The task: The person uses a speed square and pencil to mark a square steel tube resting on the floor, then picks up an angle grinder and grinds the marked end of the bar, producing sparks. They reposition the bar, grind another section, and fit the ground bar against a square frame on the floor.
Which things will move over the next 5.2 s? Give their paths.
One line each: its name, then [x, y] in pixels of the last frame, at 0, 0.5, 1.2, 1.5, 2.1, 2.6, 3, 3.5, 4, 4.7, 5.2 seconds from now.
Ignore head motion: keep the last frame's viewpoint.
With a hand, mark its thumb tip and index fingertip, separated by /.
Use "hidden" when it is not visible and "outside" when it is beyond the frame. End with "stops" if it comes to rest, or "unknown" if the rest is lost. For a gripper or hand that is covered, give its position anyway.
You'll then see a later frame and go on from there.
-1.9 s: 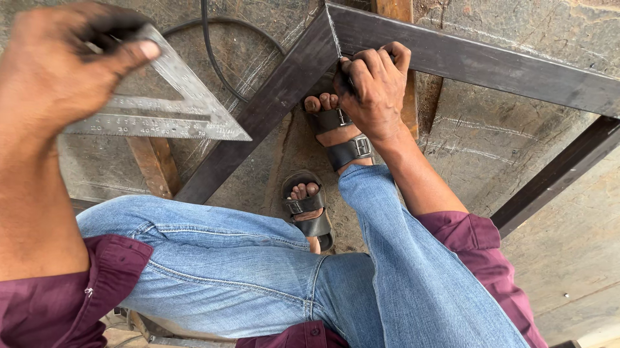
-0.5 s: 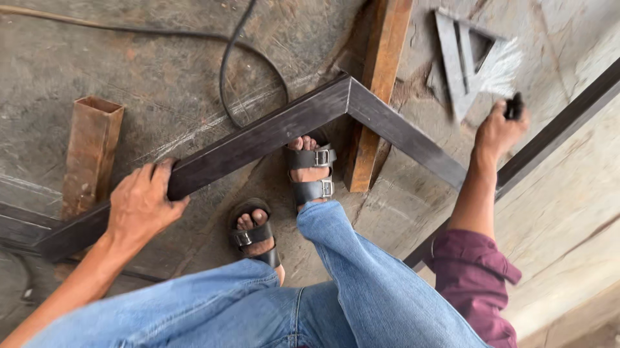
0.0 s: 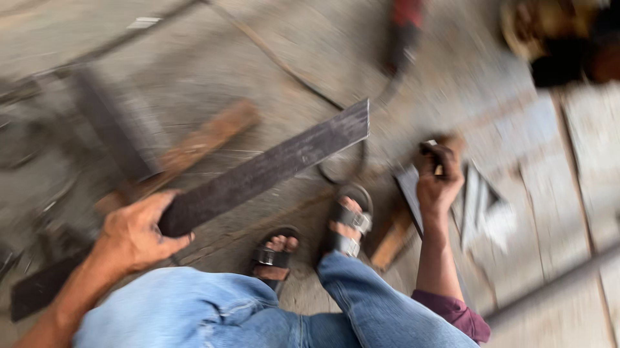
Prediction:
long mitred steel tube: [208, 201] [120, 291] outside outside outside outside outside outside outside outside outside
welding electrode holder with cable: hidden [25, 267] [25, 267] [25, 267] [25, 267] [25, 267] [45, 255] outside outside outside outside
short dark steel tube offcut: hidden outside outside outside outside outside outside outside outside outside [14, 322]
left hand: [191, 236]/[177, 191] [156, 310]/[116, 310] outside outside outside outside outside outside outside outside [129, 345]/outside
right hand: [431, 155]/[429, 148] [315, 121]/[300, 119] [199, 30]/[195, 22] [35, 59]/[26, 51] [149, 36]/[135, 25] outside [65, 295]/[15, 292] outside outside [51, 258]/[29, 234] [133, 227]/[124, 208]

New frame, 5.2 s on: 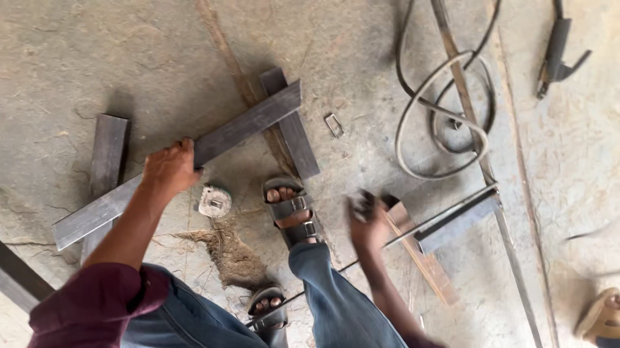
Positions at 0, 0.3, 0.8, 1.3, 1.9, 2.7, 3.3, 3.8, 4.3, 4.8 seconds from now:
long mitred steel tube: [189, 158] [187, 154] [173, 162] [162, 167] [162, 167] [179, 167] [188, 178] [188, 178] [190, 181] [195, 188]
red and black angle grinder: hidden hidden outside [495, 212] [390, 99] [417, 165] [427, 142] [405, 136] [394, 174] [377, 180]
left hand: [203, 174]/[186, 147] [208, 165]/[188, 134] [204, 150]/[190, 124] [318, 180]/[290, 176] [375, 190]/[345, 142] [251, 150]/[241, 118] [399, 229]/[385, 183] [366, 224]/[363, 170] [263, 165]/[237, 138] [265, 173]/[239, 150]
right hand: [350, 202]/[365, 193] [529, 272]/[545, 271] outside [481, 223]/[484, 198] [357, 109]/[399, 84] [422, 174]/[408, 153] [448, 146]/[422, 126] [397, 139]/[395, 138] [379, 180]/[391, 165] [361, 190]/[377, 178]

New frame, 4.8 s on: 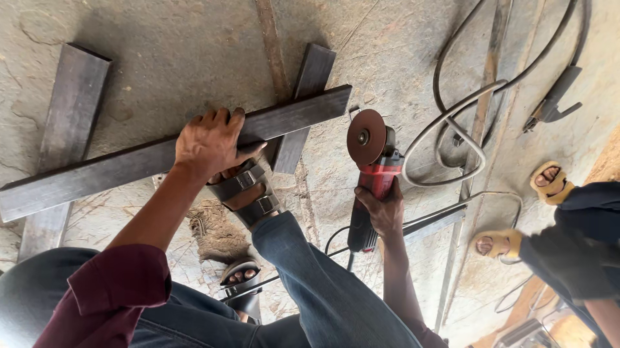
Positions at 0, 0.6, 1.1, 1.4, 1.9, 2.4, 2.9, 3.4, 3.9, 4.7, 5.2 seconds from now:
red and black angle grinder: [374, 182] [372, 181] [371, 178] [372, 177] [371, 172] [370, 169] [370, 165] [368, 167] [368, 168] [367, 163] [367, 162]
right hand: [358, 190]/[373, 178] [353, 187]/[369, 176] [353, 185]/[369, 173] [352, 184]/[370, 172] [352, 179]/[370, 168] [351, 176]/[372, 164] [349, 168]/[373, 155] [347, 169]/[368, 158] [345, 172]/[367, 162] [345, 165]/[366, 157] [344, 163]/[368, 154]

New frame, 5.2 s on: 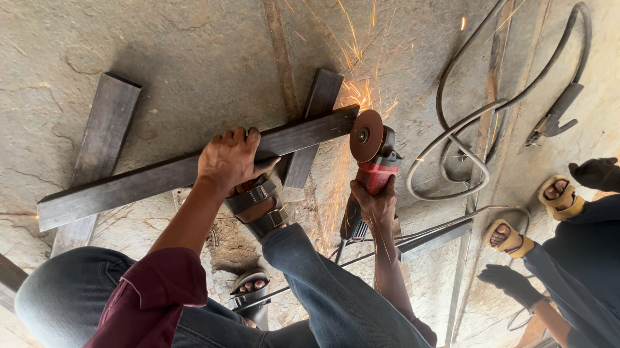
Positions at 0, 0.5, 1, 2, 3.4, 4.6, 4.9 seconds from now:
long mitred steel tube: [199, 167] [200, 166] [200, 165] [206, 165] [210, 162] stops
red and black angle grinder: [373, 177] [374, 174] [374, 173] [376, 170] [379, 161] stops
right hand: [351, 178]/[374, 169] [351, 176]/[373, 169] [351, 173]/[376, 165] [351, 175]/[374, 160] [358, 170]/[381, 157] [350, 171]/[375, 157] [350, 169]/[375, 155]

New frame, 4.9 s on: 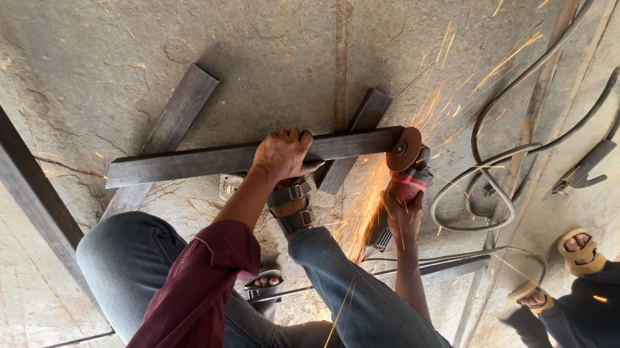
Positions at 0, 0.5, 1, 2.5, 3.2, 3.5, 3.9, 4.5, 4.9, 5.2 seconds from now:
long mitred steel tube: [257, 158] [255, 157] [255, 157] [255, 157] [257, 155] [255, 153] [252, 151] [233, 128] [232, 130] [230, 137]
red and black angle grinder: [406, 185] [403, 187] [402, 188] [401, 185] [404, 181] [404, 180] [416, 187] [418, 204] [415, 200] [426, 194]
left hand: [320, 169]/[301, 135] [320, 168]/[301, 135] [319, 169]/[300, 134] [320, 169]/[300, 135] [324, 167]/[304, 131] [323, 165]/[304, 130] [310, 163]/[309, 119] [314, 128]/[294, 108] [304, 140]/[283, 108] [306, 142]/[288, 110]
right hand: [380, 187]/[406, 178] [381, 191]/[405, 182] [378, 193]/[405, 183] [378, 188]/[405, 181] [382, 184]/[407, 178] [383, 179]/[404, 173] [400, 186]/[409, 180] [399, 209]/[428, 208] [397, 207]/[425, 200] [409, 203]/[434, 185]

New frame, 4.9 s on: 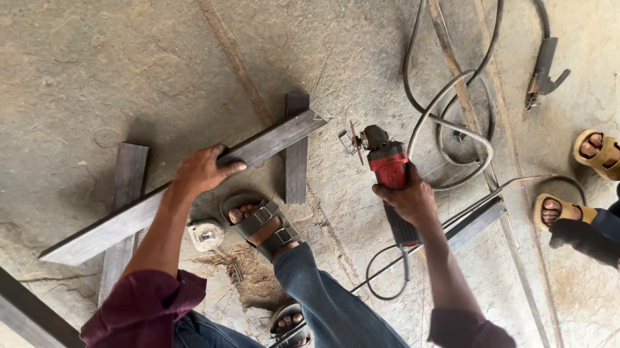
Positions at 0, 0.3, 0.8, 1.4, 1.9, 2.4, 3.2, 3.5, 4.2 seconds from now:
long mitred steel tube: [186, 186] [186, 192] [189, 189] [190, 186] [191, 184] [180, 192] [184, 189] [196, 121] [200, 198]
red and black angle grinder: [390, 176] [393, 164] [387, 144] [386, 137] [393, 134] [398, 138] [409, 146] [426, 155] [441, 177]
left hand: [253, 166]/[229, 148] [255, 167]/[232, 148] [260, 162]/[236, 146] [259, 160]/[236, 144] [261, 160]/[237, 143] [264, 160]/[241, 147] [263, 170]/[238, 143] [225, 119]/[192, 113] [191, 190]/[195, 194]
right hand: [375, 190]/[402, 172] [380, 180]/[398, 154] [375, 163]/[394, 138] [373, 156]/[392, 129] [381, 154]/[398, 128] [387, 157]/[397, 137] [396, 162]/[409, 145] [414, 170]/[421, 149] [427, 183]/[439, 169]

